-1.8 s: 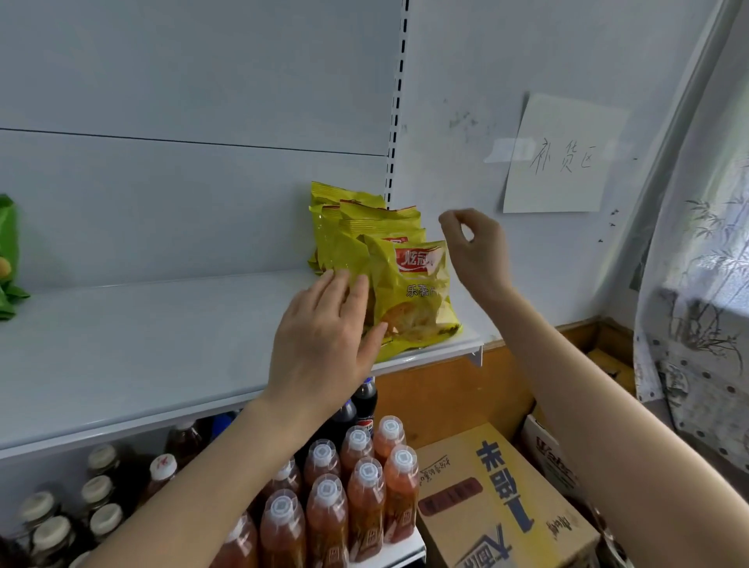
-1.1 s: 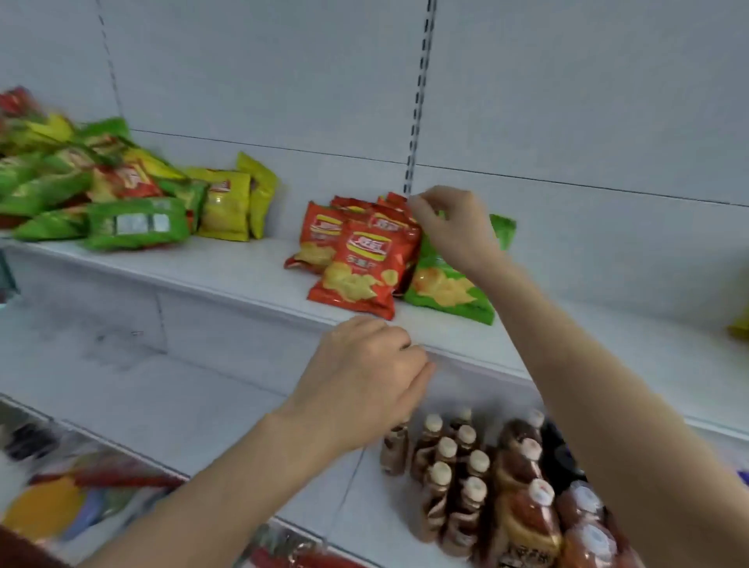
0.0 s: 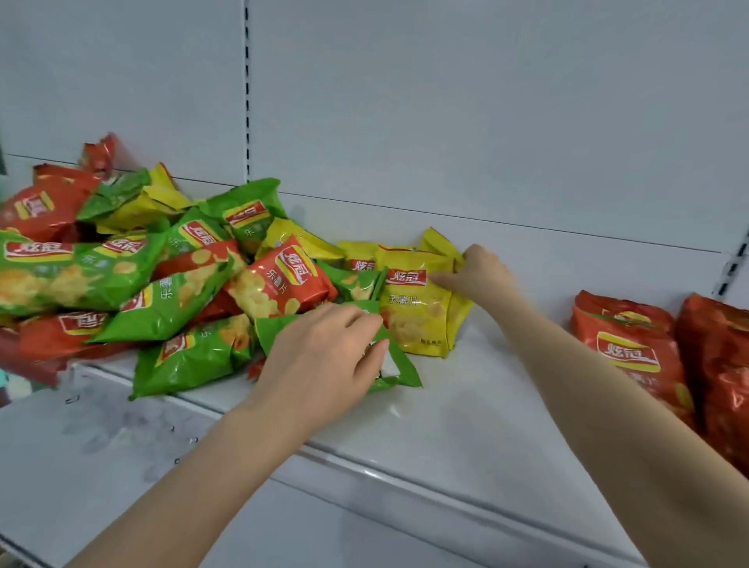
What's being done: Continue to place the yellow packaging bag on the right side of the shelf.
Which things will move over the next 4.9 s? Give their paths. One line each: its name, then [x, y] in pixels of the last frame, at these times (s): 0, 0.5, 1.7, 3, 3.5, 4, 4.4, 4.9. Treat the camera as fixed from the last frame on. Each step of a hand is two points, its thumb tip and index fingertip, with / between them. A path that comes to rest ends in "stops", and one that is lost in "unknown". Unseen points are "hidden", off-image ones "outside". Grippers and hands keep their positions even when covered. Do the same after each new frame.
yellow chip bag: [414, 301] [400, 242] [291, 201] [151, 118] [87, 107] [127, 121] [158, 129] [145, 113]
yellow chip bag: [451, 275] [459, 185] [312, 127] hidden [121, 61] [161, 77] [196, 84] [199, 50]
yellow chip bag: [357, 258] hidden [379, 277] [224, 149] [162, 144] [200, 153] [226, 167] [204, 156]
yellow chip bag: [298, 240] [298, 240] [298, 240] [298, 240] [303, 250] [346, 202] [376, 157] [392, 186]
left hand: [381, 339]/[368, 337] [390, 253]/[346, 179] [302, 190]/[261, 154] [208, 141]/[174, 106] [129, 125]/[115, 94] [175, 141]/[155, 119] [201, 149]/[184, 124] [194, 144]/[168, 96]
right hand: [430, 275]/[463, 263] [441, 221]/[466, 200] [390, 258]/[407, 238] [268, 108]/[306, 100] [300, 223]/[314, 230] [357, 188]/[364, 187] [408, 138]/[406, 138] [430, 140]/[436, 142]

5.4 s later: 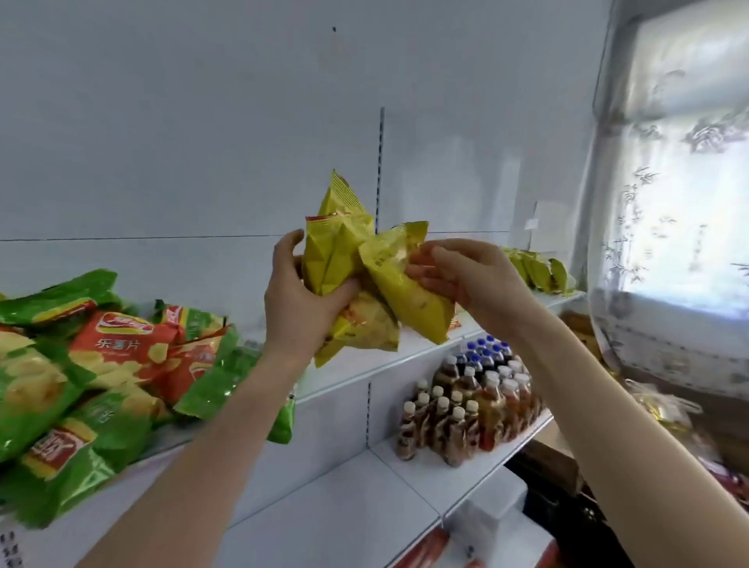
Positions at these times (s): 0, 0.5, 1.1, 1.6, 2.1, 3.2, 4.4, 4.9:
yellow chip bag: [318, 248] [501, 249] [525, 246] [492, 234] [491, 236] [480, 238] [480, 243] [483, 251]
yellow chip bag: [341, 197] [523, 209] [541, 221] [503, 213] [506, 215] [496, 216] [479, 214] [482, 219]
yellow chip bag: [355, 287] [564, 276] [579, 258] [564, 236] [577, 238] [558, 239] [516, 245] [500, 264]
yellow chip bag: [407, 281] [589, 269] [616, 249] [575, 244] [556, 236] [495, 257] [533, 264] [533, 264]
left hand: [363, 274]/[308, 226] [541, 267]/[499, 245] [556, 255]/[536, 245] [520, 234]/[505, 227] [514, 241]/[500, 232] [505, 245]/[486, 233] [472, 233]/[479, 235] [476, 239]/[481, 237]
right hand: [428, 252]/[416, 252] [578, 266]/[585, 259] [614, 239]/[611, 255] [577, 238]/[577, 240] [546, 231]/[541, 235] [481, 264]/[476, 265] [497, 243]/[495, 238] [478, 269]/[483, 264]

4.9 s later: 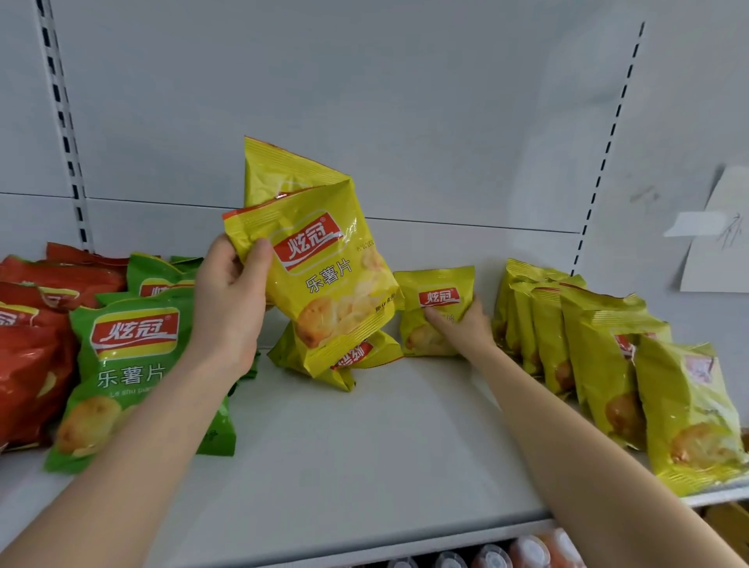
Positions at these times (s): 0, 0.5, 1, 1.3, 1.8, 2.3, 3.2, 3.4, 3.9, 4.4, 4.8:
yellow chip bag: [322, 272] [343, 301] [454, 278] [438, 316] [450, 321] [447, 272] [447, 272] [447, 272] [447, 272] [447, 272] hidden
yellow chip bag: [284, 172] [324, 195] [305, 238] [307, 247] [332, 262] [346, 285] [454, 328] [454, 329] [460, 331] [465, 371] [465, 371]
yellow chip bag: [435, 312] [432, 333] [432, 333] [432, 333] [432, 333] [432, 333] hidden hidden hidden hidden hidden
yellow chip bag: [345, 357] [345, 357] [345, 357] [345, 357] [345, 357] [345, 357] [346, 314] [359, 313] [370, 319] [359, 327] [355, 356]
left hand: [263, 231]/[271, 227] [298, 247]/[288, 242] [278, 241]/[270, 241] [278, 248]/[275, 248] [301, 264]/[299, 264] [308, 263]/[315, 267] [361, 344]/[345, 316] [381, 328]/[360, 296] [393, 332]/[372, 295] [400, 347]/[379, 289] [328, 301]/[306, 276]
right hand: [424, 309]/[462, 297] [394, 248]/[396, 244] [480, 248]/[482, 251] [430, 290]/[460, 284] [446, 294]/[500, 274] [432, 269]/[450, 253] [490, 313]/[505, 297] [490, 314]/[504, 302] [479, 318]/[490, 311] [420, 307]/[411, 322] [424, 308]/[405, 310]

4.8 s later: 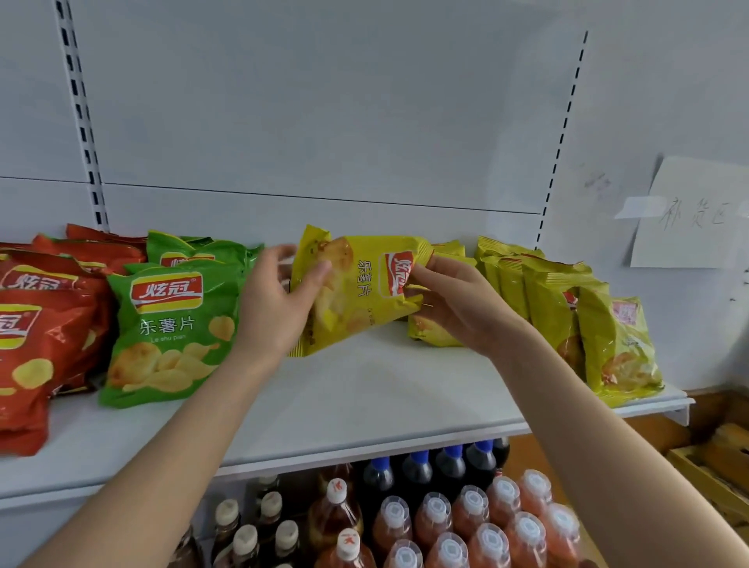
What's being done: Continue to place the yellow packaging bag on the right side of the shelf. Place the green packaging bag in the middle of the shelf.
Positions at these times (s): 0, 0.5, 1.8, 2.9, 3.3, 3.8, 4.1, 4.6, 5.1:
yellow chip bag: [357, 287] [390, 297] [440, 307] [452, 303] [447, 301] [448, 301] [453, 301] [453, 301] hidden
left hand: [328, 262]/[307, 244] [318, 253]/[320, 261] [385, 259]/[386, 262] [445, 320]/[409, 269] [445, 318]/[410, 263] [460, 335]/[428, 277] [460, 366]/[430, 375] [106, 494]/[76, 545] unknown
right hand: [406, 266]/[392, 268] [430, 251]/[427, 247] [466, 296]/[467, 291] [486, 301]/[478, 285] [485, 294]/[486, 277] [495, 288]/[493, 279] [474, 258]/[464, 272] [102, 248]/[106, 250] unknown

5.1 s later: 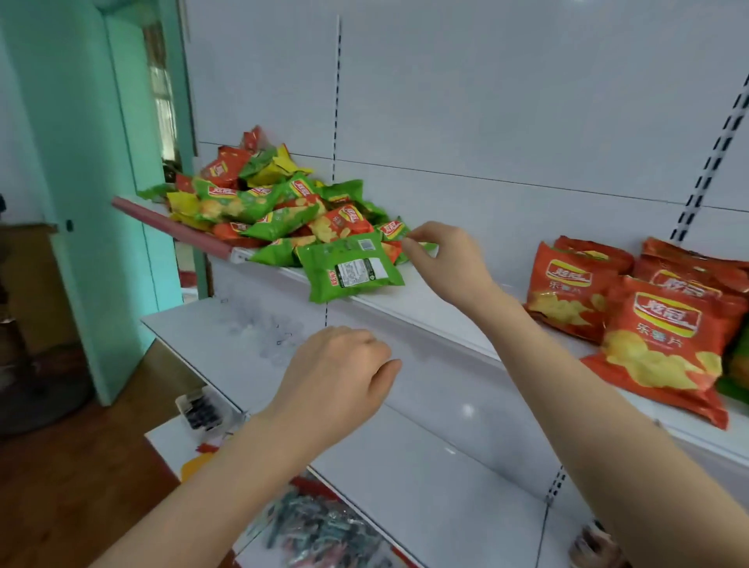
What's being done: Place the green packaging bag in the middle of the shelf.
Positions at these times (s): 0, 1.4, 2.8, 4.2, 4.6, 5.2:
green chip bag: [349, 266] [242, 189] [204, 171] [282, 157] [270, 148] [269, 140]
green chip bag: [281, 251] [283, 249] [216, 174] [253, 133] hidden hidden
green chip bag: [281, 221] [281, 221] [281, 221] [308, 153] [302, 139] [304, 145]
left hand: [395, 356]/[369, 380] [212, 171]/[207, 168] [202, 173]/[188, 160] [266, 158]/[255, 147] [270, 143]/[262, 148] [269, 142]/[262, 140]
right hand: [406, 235]/[402, 238] [296, 240]/[317, 244] [270, 203]/[306, 210] [276, 173]/[307, 163] [294, 143]/[315, 134] [300, 146]/[317, 136]

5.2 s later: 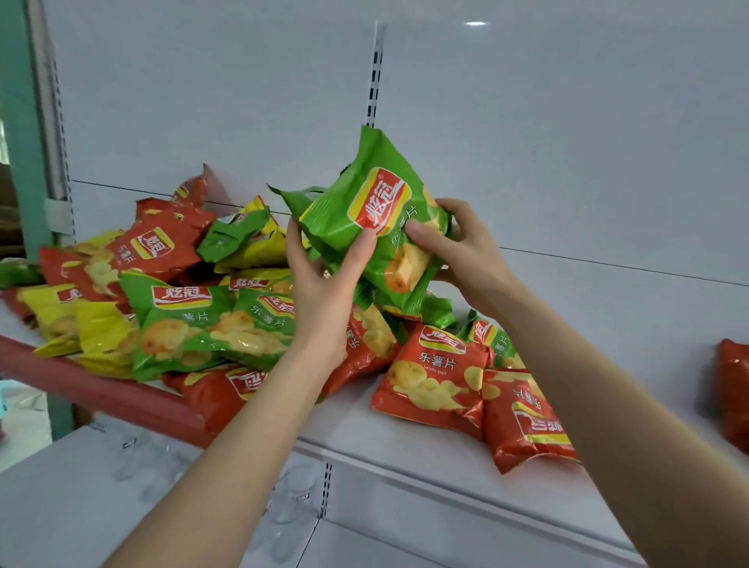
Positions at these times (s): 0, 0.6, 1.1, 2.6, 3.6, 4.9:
green chip bag: [300, 205] [477, 238] outside outside outside outside
green chip bag: hidden [503, 253] outside outside outside outside
green chip bag: [380, 219] [587, 276] outside outside outside outside
left hand: [378, 226]/[308, 208] [582, 272]/[479, 219] unknown
right hand: [405, 227]/[420, 206] [604, 288]/[615, 284] unknown

